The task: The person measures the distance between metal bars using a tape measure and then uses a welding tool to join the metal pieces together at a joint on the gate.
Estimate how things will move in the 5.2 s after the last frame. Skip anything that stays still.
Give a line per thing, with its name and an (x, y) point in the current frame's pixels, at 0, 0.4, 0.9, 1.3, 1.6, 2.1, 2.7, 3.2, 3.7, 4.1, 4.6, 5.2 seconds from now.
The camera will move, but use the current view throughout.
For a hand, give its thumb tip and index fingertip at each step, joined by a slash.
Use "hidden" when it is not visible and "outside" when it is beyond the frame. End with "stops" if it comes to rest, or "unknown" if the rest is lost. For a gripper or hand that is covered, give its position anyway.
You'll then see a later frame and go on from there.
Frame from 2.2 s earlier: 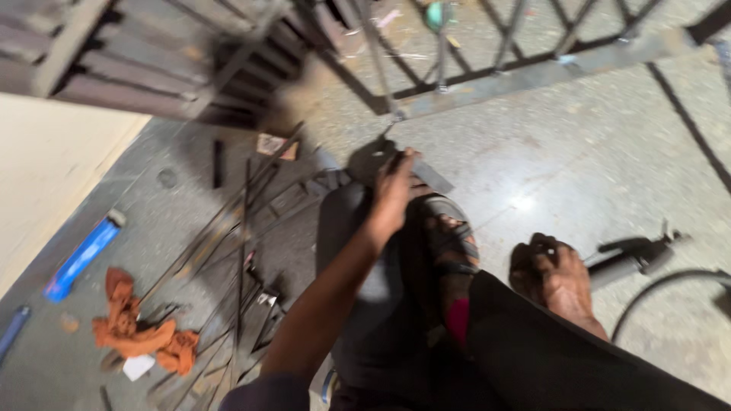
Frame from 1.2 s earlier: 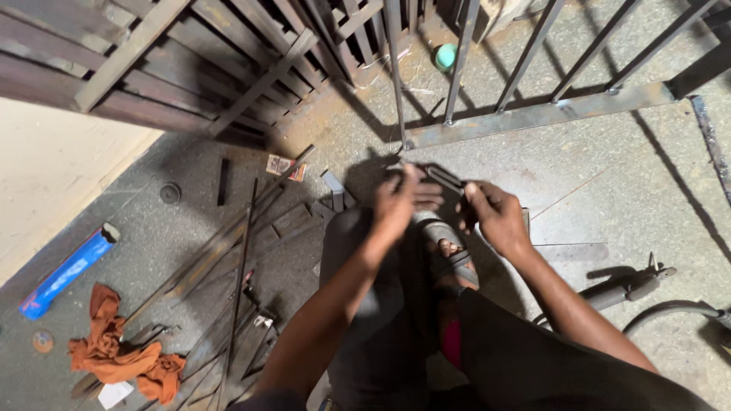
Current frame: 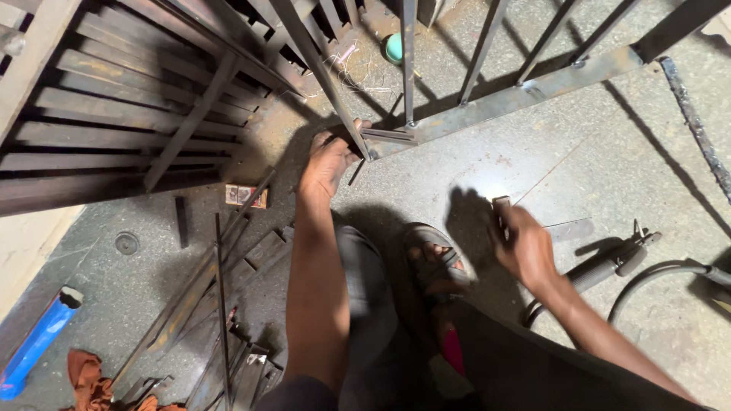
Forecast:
short flat metal piece: (388, 136) (390, 127) (392, 178) (403, 311) stops
green and white tape measure: hidden hidden hidden (493, 249) (484, 258) (564, 193) hidden hidden hidden hidden hidden (595, 206)
left hand: (361, 124)/(366, 125) (352, 119)/(354, 114) (347, 133)/(353, 139) (468, 242)/(459, 240) (473, 247)/(460, 238) (365, 196)/(365, 183) (391, 218)/(390, 215) (386, 211)/(385, 211) (386, 210)/(386, 209) (388, 213)/(387, 213) (390, 216)/(389, 217) (345, 165)/(349, 169)
right hand: (491, 222)/(488, 209) (487, 304)/(496, 270) (489, 269)/(498, 238) (475, 258)/(486, 228) (473, 273)/(477, 255) (597, 213)/(555, 180) unknown

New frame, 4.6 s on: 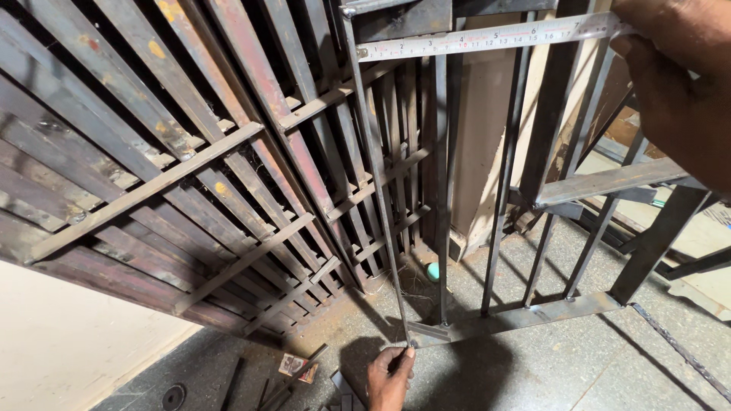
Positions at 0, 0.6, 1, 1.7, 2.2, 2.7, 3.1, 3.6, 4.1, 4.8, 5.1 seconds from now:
short flat metal piece: (428, 332) (428, 332) (414, 312) (422, 312) (423, 314) (416, 318) (412, 319) stops
green and white tape measure: hidden (569, 323) (528, 372) (515, 358) stops
left hand: (413, 351)/(413, 355) (380, 300)/(382, 306) (388, 320)/(391, 322) (395, 327)/(397, 327) (395, 328)/(396, 331) stops
right hand: (623, 41)/(603, 24) (573, 327)/(570, 312) (515, 378)/(512, 364) (504, 362)/(501, 354) (503, 364)/(501, 358) stops

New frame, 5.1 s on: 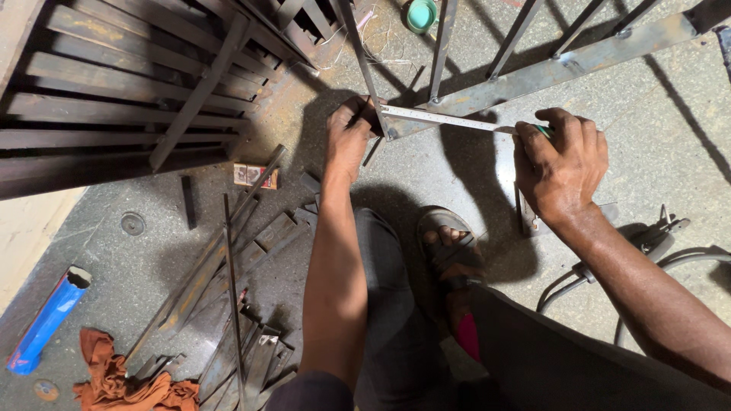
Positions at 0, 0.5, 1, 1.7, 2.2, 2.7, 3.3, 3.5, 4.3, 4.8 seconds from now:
green and white tape measure: (544, 132) (542, 133) (493, 202) (455, 252) (432, 258) (421, 263) (408, 261) stops
right hand: (523, 142)/(521, 131) (521, 142)/(519, 132) (477, 208)/(483, 192) (439, 240)/(440, 234) (419, 239)/(421, 239) (407, 244)/(412, 239) (396, 241)/(403, 237) stops

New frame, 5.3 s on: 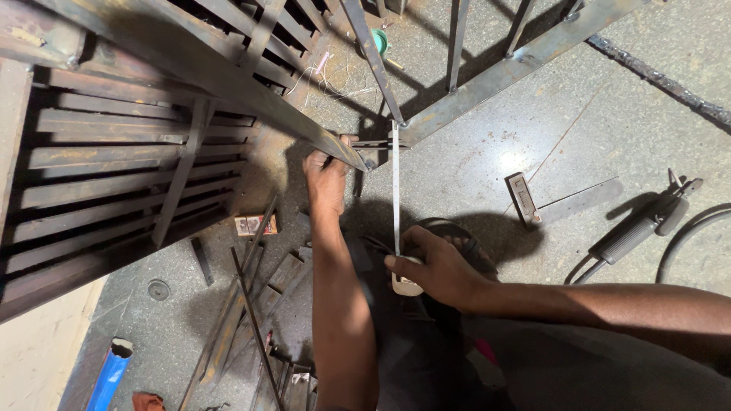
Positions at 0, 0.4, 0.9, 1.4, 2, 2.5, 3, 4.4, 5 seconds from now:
green and white tape measure: (405, 279) (406, 278) (408, 285) (393, 280) (430, 229) (429, 260) (399, 270) stops
right hand: (388, 261)/(401, 255) (389, 260)/(397, 253) (391, 267)/(399, 259) (376, 258)/(383, 254) (416, 231)/(417, 223) (418, 236)/(418, 239) (385, 242)/(382, 240) stops

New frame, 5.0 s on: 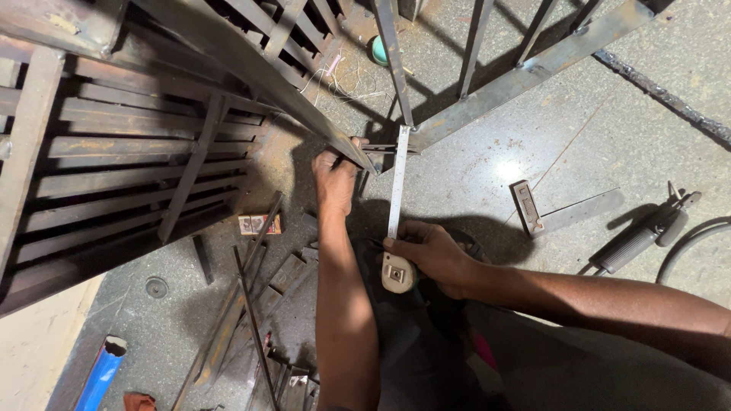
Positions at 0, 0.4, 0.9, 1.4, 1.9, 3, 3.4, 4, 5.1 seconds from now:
short flat metal piece: (386, 148) (387, 148) (388, 146) (389, 146) (389, 143) (391, 131) stops
green and white tape measure: (397, 273) (398, 272) (398, 271) (402, 272) (446, 257) (489, 197) stops
long weld-crusted metal rod: (665, 99) (665, 99) (665, 99) (665, 99) (665, 99) (730, 97) outside outside outside
left hand: (357, 142)/(365, 143) (358, 142)/(364, 142) (358, 141)/(365, 141) (361, 141)/(366, 140) (358, 138)/(363, 138) (360, 124)/(363, 122) stops
right hand: (387, 242)/(382, 241) (387, 242)/(383, 241) (389, 241)/(384, 240) (390, 241)/(385, 241) (435, 233)/(440, 201) (666, 53)/(678, 48) (719, 36)/outside (717, 33)/outside (662, 199)/(660, 203)

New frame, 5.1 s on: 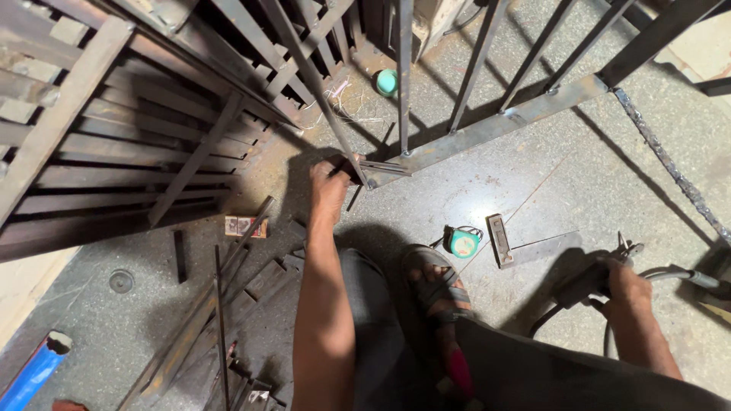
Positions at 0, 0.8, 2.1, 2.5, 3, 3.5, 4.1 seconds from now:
black welding electrode holder: (594, 277) (499, 177) (493, 165) (500, 158) (548, 155) (568, 146) (546, 153)
right hand: (606, 261)/(605, 265) (476, 207)/(521, 153) (472, 198)/(512, 135) (479, 193)/(519, 129) (511, 184)/(561, 131) (520, 178)/(585, 120) (514, 184)/(566, 128)

